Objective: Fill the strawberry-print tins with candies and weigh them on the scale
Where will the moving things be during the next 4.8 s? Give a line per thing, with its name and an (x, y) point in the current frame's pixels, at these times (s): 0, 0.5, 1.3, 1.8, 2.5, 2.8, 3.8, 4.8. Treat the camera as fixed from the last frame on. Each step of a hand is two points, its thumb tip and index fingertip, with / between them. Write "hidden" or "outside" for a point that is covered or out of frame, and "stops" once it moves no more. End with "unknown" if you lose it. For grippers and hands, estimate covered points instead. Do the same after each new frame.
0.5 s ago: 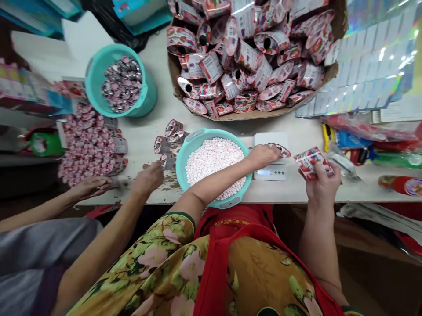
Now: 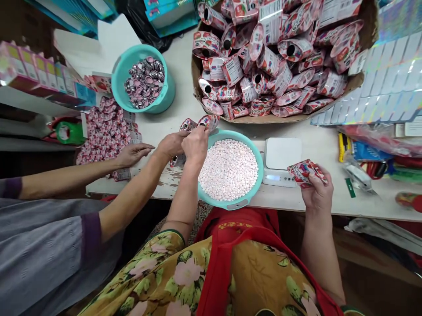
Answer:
strawberry-print tin: (208, 123) (204, 122) (200, 134) (200, 134) (200, 134) (200, 134) (200, 134) hidden
strawberry-print tin: (306, 173) (304, 179) (278, 180) (237, 174) (232, 171) (236, 171) (247, 172) (252, 166)
handful of pale pink candies: hidden hidden hidden (218, 166) (224, 167) (228, 168) hidden hidden
left hand: (207, 130)/(204, 134) (202, 126)/(201, 128) (248, 160)/(245, 158) (215, 150)/(219, 158) (224, 150)/(222, 150) (229, 145)/(227, 151) (250, 150)/(246, 157) (243, 157)/(244, 156)
right hand: (308, 175)/(316, 167) (306, 179)/(314, 172) (273, 179)/(280, 170) (232, 177)/(233, 167) (227, 176)/(229, 166) (231, 174)/(232, 165) (239, 176)/(241, 168) (246, 173)/(248, 161)

